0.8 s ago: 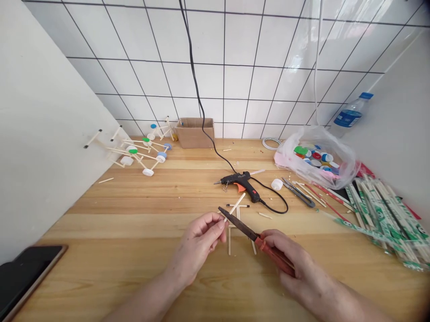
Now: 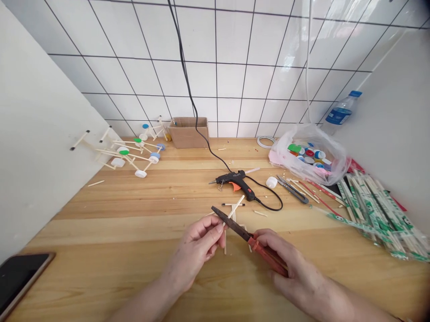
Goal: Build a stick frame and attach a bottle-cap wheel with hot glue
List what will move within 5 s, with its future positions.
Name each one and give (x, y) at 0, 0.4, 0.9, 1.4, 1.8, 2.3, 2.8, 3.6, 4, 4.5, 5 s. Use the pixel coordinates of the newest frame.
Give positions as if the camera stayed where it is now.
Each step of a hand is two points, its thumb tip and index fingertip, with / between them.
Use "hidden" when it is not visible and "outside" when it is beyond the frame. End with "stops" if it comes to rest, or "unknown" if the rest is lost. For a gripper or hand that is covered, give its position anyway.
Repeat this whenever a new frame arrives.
wooden stick: (228, 217) (228, 221) (228, 222) (232, 226) (233, 227) stops
left hand: (227, 224)/(227, 234) (229, 226)/(228, 236) (231, 227)/(227, 237) (233, 232)/(229, 243) stops
right hand: (283, 277)/(252, 252) (281, 276)/(253, 255) (283, 279)/(252, 255) (283, 283)/(251, 258) (267, 275)/(255, 237) (270, 276)/(250, 254) (277, 279)/(252, 259) stops

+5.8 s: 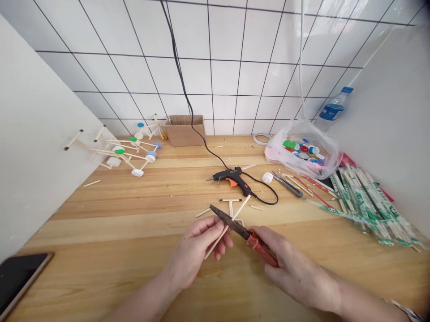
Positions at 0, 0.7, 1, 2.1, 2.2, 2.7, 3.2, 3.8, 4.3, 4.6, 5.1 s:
red-handled pliers: (250, 239) (251, 239) (249, 242) (250, 243) (250, 243) (249, 246) (256, 253) (284, 262) (296, 262) (295, 262) (290, 255)
wooden stick: (227, 227) (228, 227) (229, 225) (230, 226) (231, 226) (231, 228) (237, 230) (261, 231) (267, 228) (266, 228) (264, 223)
left hand: (228, 224)/(230, 234) (230, 224)/(229, 232) (231, 226)/(227, 237) (231, 231)/(226, 243) (231, 232)/(226, 245) (232, 231)/(226, 245) (237, 236)/(234, 245) (262, 236)/(256, 243) (267, 230)/(264, 237) (266, 230)/(263, 236) (261, 228)/(261, 233)
right hand: (274, 267)/(251, 251) (274, 266)/(254, 253) (273, 270)/(250, 254) (272, 270)/(254, 257) (272, 269)/(254, 256) (264, 267)/(249, 248) (272, 272)/(257, 257) (292, 283)/(284, 271) (302, 289)/(290, 271) (304, 290)/(293, 271) (297, 281)/(286, 263)

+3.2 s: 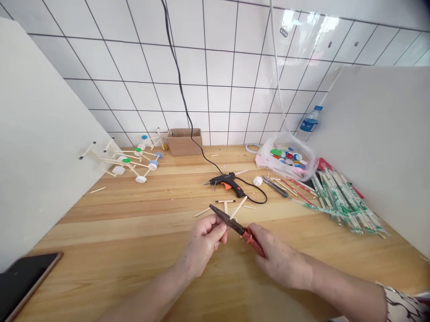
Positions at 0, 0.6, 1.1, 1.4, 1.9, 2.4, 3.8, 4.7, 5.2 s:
red-handled pliers: (245, 233) (262, 237) (268, 235) (268, 235) (265, 230) (267, 232) (290, 213) stops
wooden stick: (230, 220) (250, 221) (255, 219) (255, 219) (253, 215) (254, 218) (178, 224) (178, 223) (182, 219)
left hand: (230, 223)/(228, 232) (251, 225)/(246, 231) (256, 221)/(253, 226) (255, 221)/(252, 226) (251, 220)/(250, 224) (252, 222)/(253, 225) (186, 209)/(182, 209) (184, 208)/(185, 213) (182, 206)/(182, 210)
right hand: (261, 257)/(248, 246) (278, 265)/(271, 255) (285, 268)/(275, 255) (286, 268)/(277, 254) (280, 261)/(272, 248) (285, 264)/(273, 249) (241, 168)/(234, 166) (208, 153)/(208, 150) unknown

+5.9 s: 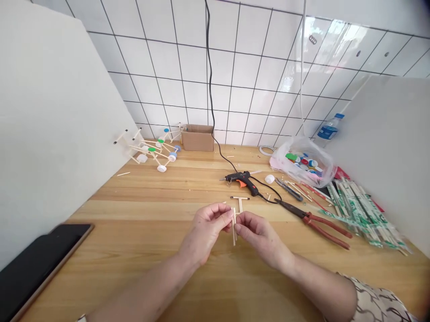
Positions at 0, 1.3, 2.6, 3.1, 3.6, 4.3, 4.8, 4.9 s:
wooden stick: (233, 227) (234, 226) (233, 240) (233, 239) (230, 238) stops
wooden stick: (235, 224) (236, 226) (235, 238) (235, 237) (232, 237) (236, 236) (233, 234) (233, 235)
left hand: (237, 213)/(235, 218) (236, 214)/(237, 219) (238, 220)/(235, 229) (237, 220)/(235, 230) (235, 221)/(232, 229) (237, 221)/(237, 226) (235, 219)/(233, 225) (235, 218)/(233, 225)
right hand: (234, 224)/(235, 231) (232, 226)/(238, 239) (229, 234)/(239, 247) (230, 234)/(239, 245) (230, 234)/(234, 244) (232, 233)/(238, 244) (231, 233)/(234, 245) (230, 237)/(234, 247)

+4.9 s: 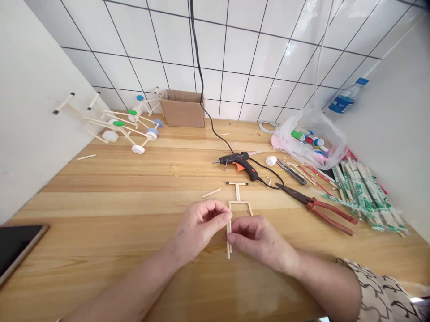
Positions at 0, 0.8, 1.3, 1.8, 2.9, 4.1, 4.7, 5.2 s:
wooden stick: (228, 236) (230, 237) (232, 245) (237, 238) (242, 237) (247, 226) (240, 228) (240, 234)
wooden stick: (230, 233) (231, 232) (234, 240) (239, 234) (244, 236) (249, 224) (250, 218) (251, 211)
left hand: (233, 214)/(231, 221) (233, 214)/(230, 223) (237, 218)/(233, 228) (240, 220)/(238, 224) (238, 218)/(241, 210) (243, 222)/(235, 228) (247, 236)/(239, 244) (245, 240)/(240, 249)
right hand: (227, 238)/(231, 246) (227, 247)/(237, 253) (229, 239)/(238, 248) (233, 231)/(243, 243) (239, 228)/(240, 238) (242, 217)/(247, 227) (243, 211)/(247, 218) (245, 205)/(245, 205)

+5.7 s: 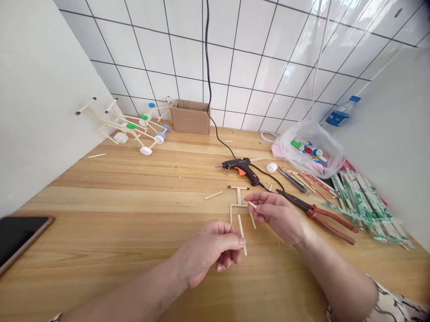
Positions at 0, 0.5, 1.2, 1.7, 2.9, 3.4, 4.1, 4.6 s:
wooden stick: (243, 235) (242, 237) (244, 228) (243, 218) (242, 204) stops
wooden stick: (253, 206) (257, 198) (252, 203) (252, 203) (258, 200) (255, 197) (249, 196) (246, 197)
left hand: (249, 241)/(241, 250) (248, 245)/(242, 251) (248, 235)/(242, 244) (246, 223)/(241, 229) (239, 204)/(244, 206) (238, 205)/(243, 207) (241, 206)/(247, 207) (242, 206)/(248, 206)
right hand: (252, 207)/(246, 201) (247, 197)/(242, 198) (246, 202)/(240, 203) (247, 204)/(241, 203) (251, 199)/(243, 200) (251, 196)/(244, 199) (246, 196)/(240, 200) (246, 199)/(238, 201)

